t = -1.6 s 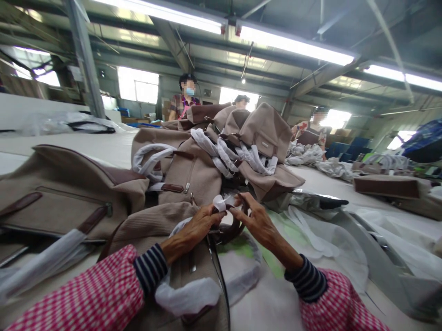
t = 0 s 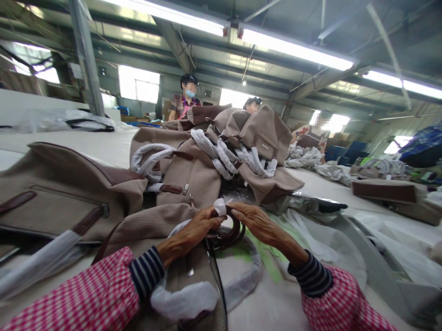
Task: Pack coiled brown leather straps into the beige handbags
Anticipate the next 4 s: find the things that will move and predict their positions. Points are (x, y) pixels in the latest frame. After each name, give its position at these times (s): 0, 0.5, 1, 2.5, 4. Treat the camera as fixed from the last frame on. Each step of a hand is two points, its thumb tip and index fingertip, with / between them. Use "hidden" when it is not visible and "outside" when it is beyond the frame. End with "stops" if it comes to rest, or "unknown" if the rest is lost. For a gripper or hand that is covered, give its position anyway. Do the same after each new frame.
coiled brown leather strap: (227, 227) (227, 232) (224, 235) (221, 236) (218, 231)
right hand: (231, 211)/(221, 209) (234, 216)/(227, 215) (226, 215)/(230, 215) (228, 222)/(224, 209) (229, 202)/(229, 208)

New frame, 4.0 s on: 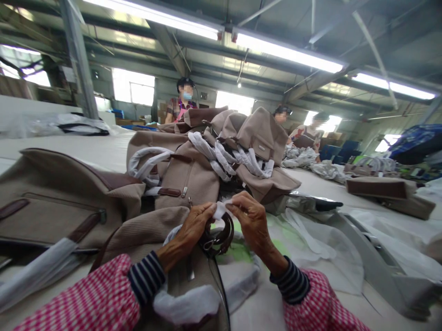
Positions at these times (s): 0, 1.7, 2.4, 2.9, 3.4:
coiled brown leather strap: (218, 234) (221, 232) (224, 234) (223, 231) (231, 229)
left hand: (220, 205)/(216, 218) (223, 210)/(223, 219) (226, 217)/(223, 230) (219, 211)/(220, 208) unknown
right hand: (228, 204)/(228, 210) (224, 212)/(220, 213) (229, 204)/(231, 210) (225, 221)/(225, 221) (233, 213)/(235, 214)

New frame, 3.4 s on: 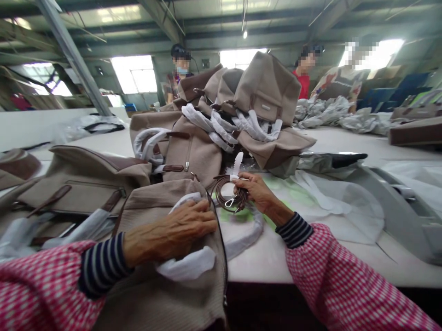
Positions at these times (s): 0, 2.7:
coiled brown leather strap: (231, 194) (205, 216)
right hand: (229, 179)/(235, 180) (200, 200)/(214, 205)

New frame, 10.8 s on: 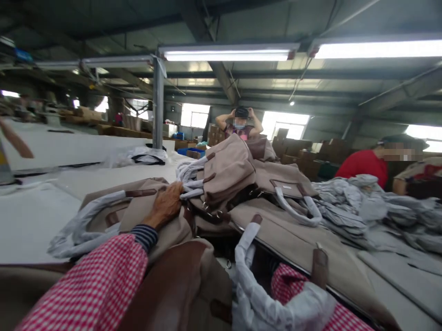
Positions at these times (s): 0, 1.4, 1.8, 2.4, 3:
beige handbag: (131, 213) (151, 223) stops
beige handbag: hidden (306, 268) (257, 262) (213, 266) outside
left hand: (179, 197)/(184, 190) outside/(354, 319) (258, 288)/(272, 263) (205, 233)/(210, 223) outside

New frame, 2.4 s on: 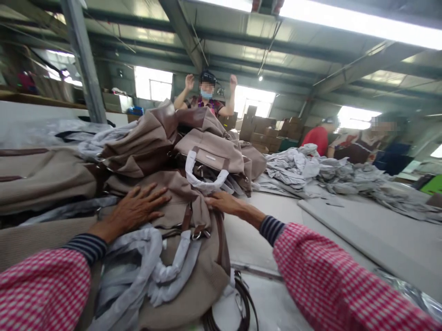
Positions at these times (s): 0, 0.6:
beige handbag: (169, 239) (171, 318)
left hand: (163, 210)/(170, 199) outside
right hand: (204, 198)/(203, 205) outside

